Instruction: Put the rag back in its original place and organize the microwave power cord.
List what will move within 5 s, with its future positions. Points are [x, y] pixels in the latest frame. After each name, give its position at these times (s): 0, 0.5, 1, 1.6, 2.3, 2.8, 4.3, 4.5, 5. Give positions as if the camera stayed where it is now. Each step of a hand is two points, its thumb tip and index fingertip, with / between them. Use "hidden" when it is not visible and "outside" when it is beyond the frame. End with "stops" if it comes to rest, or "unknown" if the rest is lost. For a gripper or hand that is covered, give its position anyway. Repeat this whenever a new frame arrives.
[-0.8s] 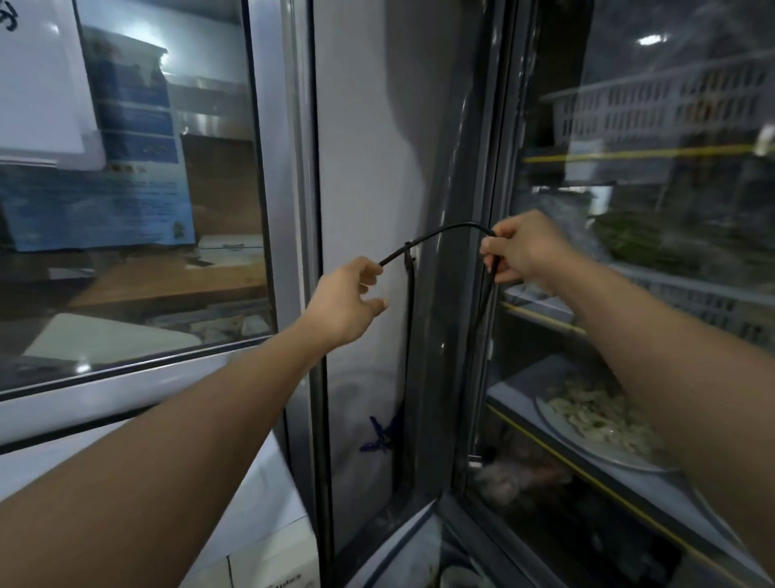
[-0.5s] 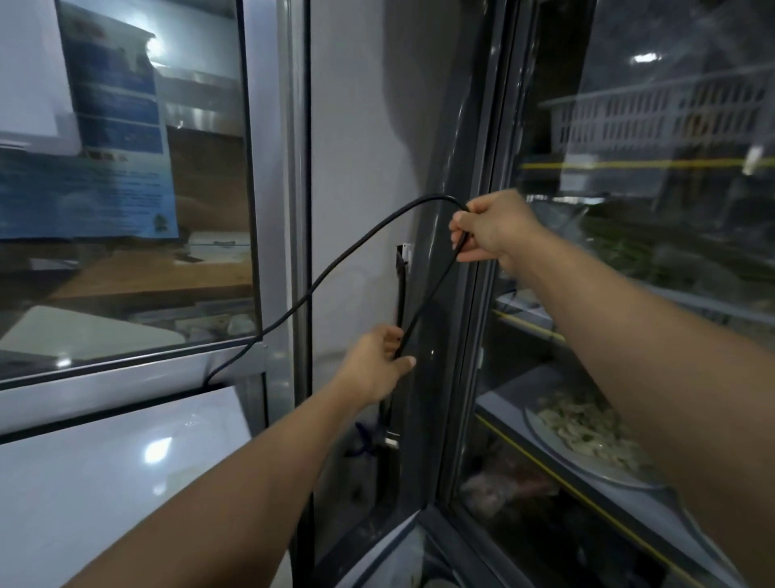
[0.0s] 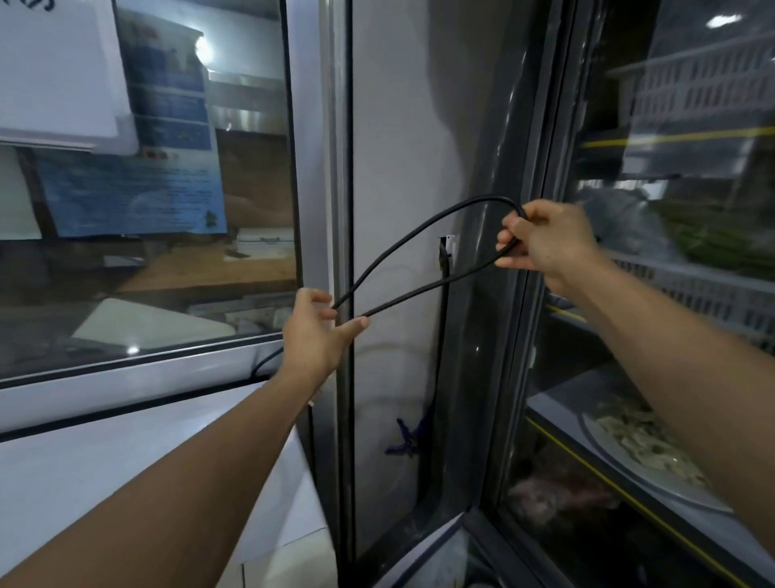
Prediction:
black microwave power cord: [487, 199] [488, 217] [419, 280] [390, 305] [340, 338] [317, 349] [319, 341] [318, 341] [311, 355]
left hand: [366, 315]/[332, 299] [363, 302]/[360, 300] [364, 306]/[364, 306] [310, 336]/[311, 338] [298, 341]/[294, 342] [294, 344]/[291, 345] [254, 360]/[256, 347] stops
right hand: [508, 216]/[504, 221] [520, 238]/[511, 242] [426, 282]/[417, 258] [411, 299]/[409, 304] [353, 347]/[361, 343] [314, 365]/[334, 358] [329, 355]/[334, 367] [325, 358]/[330, 372] [309, 381]/[305, 386]

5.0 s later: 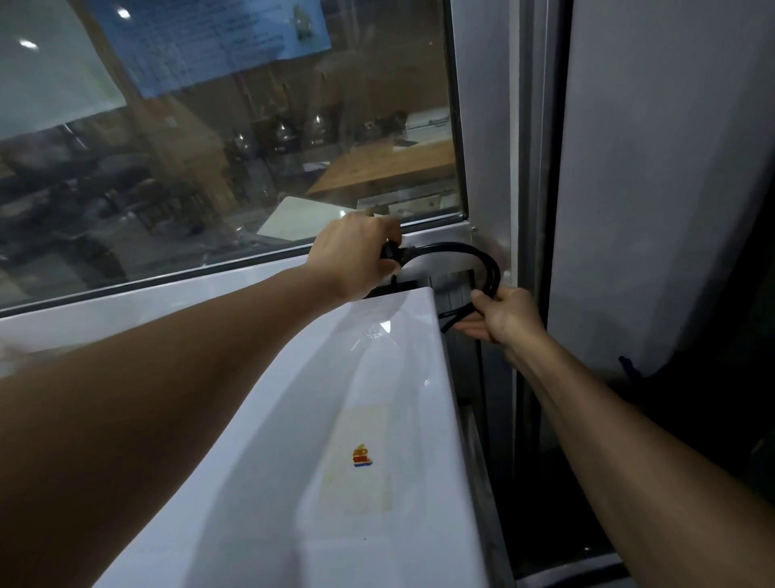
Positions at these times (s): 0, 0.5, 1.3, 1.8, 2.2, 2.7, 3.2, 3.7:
black microwave power cord: [477, 253] [469, 284] [461, 284] [462, 284] [465, 286] [463, 283] stops
left hand: [394, 258]/[395, 238] [385, 270]/[382, 252] [368, 273]/[366, 255] [369, 275]/[366, 258] [369, 277]/[365, 259] [367, 289]/[358, 268] [350, 285]/[361, 277] [344, 319]/[351, 268]
right hand: [474, 292]/[469, 299] [463, 335]/[465, 347] [466, 342]/[457, 347] [467, 345]/[460, 342] [481, 343]/[478, 324] [479, 340]/[481, 312] [474, 344]/[487, 303] [485, 361]/[491, 305]

